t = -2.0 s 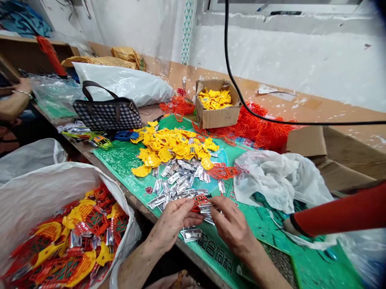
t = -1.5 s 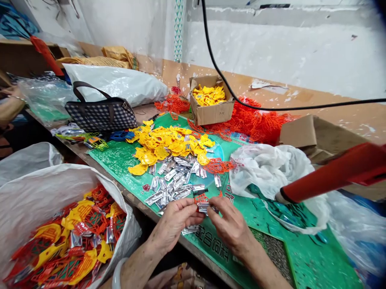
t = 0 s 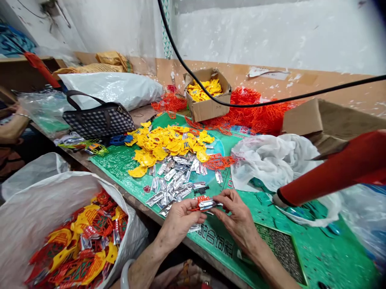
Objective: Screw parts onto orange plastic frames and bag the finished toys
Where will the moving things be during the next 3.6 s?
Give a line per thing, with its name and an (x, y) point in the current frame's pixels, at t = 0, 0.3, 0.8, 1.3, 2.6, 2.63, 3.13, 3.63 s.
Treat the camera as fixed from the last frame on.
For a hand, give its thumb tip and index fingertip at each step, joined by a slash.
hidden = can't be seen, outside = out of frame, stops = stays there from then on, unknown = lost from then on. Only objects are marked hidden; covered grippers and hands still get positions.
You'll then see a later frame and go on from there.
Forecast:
orange plastic lattice frame: (203, 202) (202, 202) (203, 205) (196, 203) (151, 188) (150, 186) (203, 188) (216, 195)
silver plastic strip: (207, 205) (206, 204) (209, 206) (220, 206) (212, 204) (212, 204) hidden hidden
silver plastic strip: hidden hidden hidden hidden (177, 169) (176, 169) (209, 198) (222, 204)
left hand: (204, 214)/(207, 205) (203, 213)/(208, 205) (201, 216)/(208, 207) (190, 213)/(192, 209) (144, 200)/(142, 199) (144, 199)/(142, 197) (206, 199)/(206, 188) (216, 207)/(216, 199)
right hand: (214, 207)/(211, 200) (214, 207)/(211, 199) (214, 207)/(213, 205) (223, 209)/(225, 211) (176, 172)/(177, 175) (178, 173)/(178, 176) (202, 207)/(205, 205) (215, 209)/(214, 210)

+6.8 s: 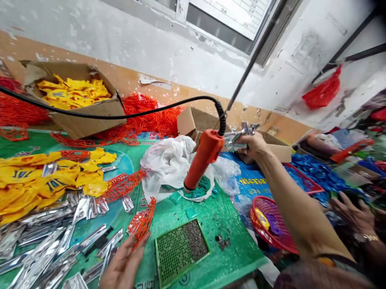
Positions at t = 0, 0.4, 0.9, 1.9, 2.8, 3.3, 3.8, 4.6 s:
orange plastic lattice frame: (142, 221) (138, 238) (141, 244) (148, 258) (131, 261) (129, 272) (133, 266) (135, 285)
bunch of silver plastic strips: (242, 135) (218, 206) (214, 208) (218, 214) stops
silver plastic strip: hidden hidden hidden (214, 229) (133, 280) outside outside outside
left hand: (142, 244)/(141, 234) (131, 263)/(124, 254) unknown
right hand: (236, 130)/(233, 132) (221, 214)/(215, 204) (223, 219)/(218, 209) (222, 225)/(217, 226) (145, 271)/(149, 273) outside (145, 287)/(147, 280) outside

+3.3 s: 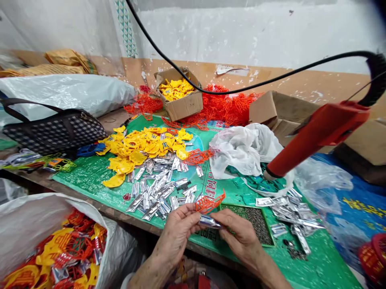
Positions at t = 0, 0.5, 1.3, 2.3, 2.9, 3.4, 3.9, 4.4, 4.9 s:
orange plastic lattice frame: (209, 204) (210, 203) (212, 213) (216, 214) stops
silver plastic strip: (209, 221) (212, 219) (217, 229) hidden hidden hidden hidden hidden hidden
left hand: (205, 213)/(204, 209) (208, 216)/(210, 209) (208, 233)/(219, 226) (204, 236)/(219, 232) (205, 235)/(217, 231) (204, 236)/(217, 231) (209, 238)/(218, 234) (209, 236)/(220, 229) (204, 235)/(214, 234)
right hand: (219, 227)/(208, 217) (218, 219)/(217, 218) (228, 227)/(225, 225) (232, 233)/(227, 232) (231, 232)/(226, 231) (231, 232)/(227, 232) (232, 235)/(225, 228) (234, 234)/(227, 227) (232, 234)/(223, 227)

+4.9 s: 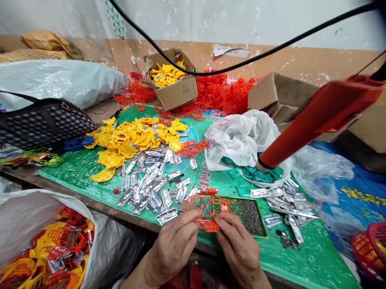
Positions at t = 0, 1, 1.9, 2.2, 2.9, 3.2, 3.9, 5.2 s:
orange plastic lattice frame: (207, 209) (202, 208) (193, 233) (191, 230) (190, 222) (196, 217) (201, 213) (203, 216)
silver plastic strip: hidden hidden (193, 223) (190, 220) (188, 215) (194, 212) (198, 212) (201, 213)
red corded electric screwdriver: (317, 119) (317, 119) (317, 119) (317, 119) (304, 135) (285, 164) (278, 172) (337, 180)
left hand: (192, 231)/(202, 230) (191, 224)/(198, 214) (198, 227)/(203, 228) (196, 224)/(199, 227) (192, 214)/(187, 210) (200, 214)/(195, 211) (209, 216)/(206, 214) (210, 218)/(215, 216)
right hand: (221, 229)/(213, 221) (215, 225)/(208, 222) (271, 199)/(274, 186) unknown

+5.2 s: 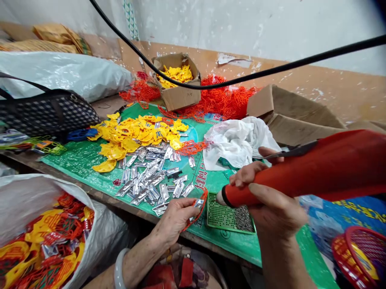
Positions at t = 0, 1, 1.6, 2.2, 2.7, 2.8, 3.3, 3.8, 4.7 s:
silver plastic strip: (197, 206) (199, 207) (200, 208) (199, 207) (192, 199) (194, 199) (197, 203) (199, 204) (201, 205)
red corded electric screwdriver: (308, 172) (286, 179) (290, 186) (297, 186) (278, 179) (278, 179) (274, 179) (269, 179) (288, 181)
left hand: (204, 210)/(209, 209) (205, 210)/(206, 214) (208, 212)/(209, 212) (209, 211)/(207, 212) (201, 199)/(197, 204) (201, 198)/(197, 203) (204, 201)/(198, 202) (207, 204)/(204, 203) (211, 205)/(203, 207)
right hand: (249, 185)/(263, 151) (227, 189)/(242, 157) (219, 196)/(229, 175) (227, 194)/(235, 174) (238, 185)/(246, 173) (238, 185)/(245, 178) (235, 186)/(242, 181) (232, 184)/(240, 181) (229, 195)/(237, 172)

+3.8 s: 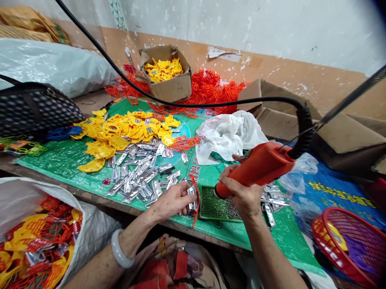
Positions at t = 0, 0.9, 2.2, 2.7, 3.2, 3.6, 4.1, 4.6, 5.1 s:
orange plastic lattice frame: (195, 201) (194, 201) (193, 203) (187, 206) (132, 232) (84, 236) (71, 230) (93, 264) (152, 236)
silver plastic strip: (192, 197) (193, 198) (191, 196) (184, 214) (132, 212) (90, 251) (68, 250) hidden hidden
red corded electric screwdriver: (256, 169) (274, 166) hidden hidden (205, 172) stops
yellow plastic shell piece: hidden hidden hidden hidden hidden (103, 151) (98, 158) (139, 223) (156, 228)
left hand: (199, 197)/(197, 197) (203, 198)/(195, 200) (198, 195)/(193, 202) (191, 203)/(189, 204) (127, 201)/(139, 200) (42, 220)/(95, 205) (53, 241)/(71, 218) (100, 259)/(119, 226) (149, 265)/(166, 240)
right hand: (223, 176)/(230, 173) (217, 186)/(225, 163) unknown

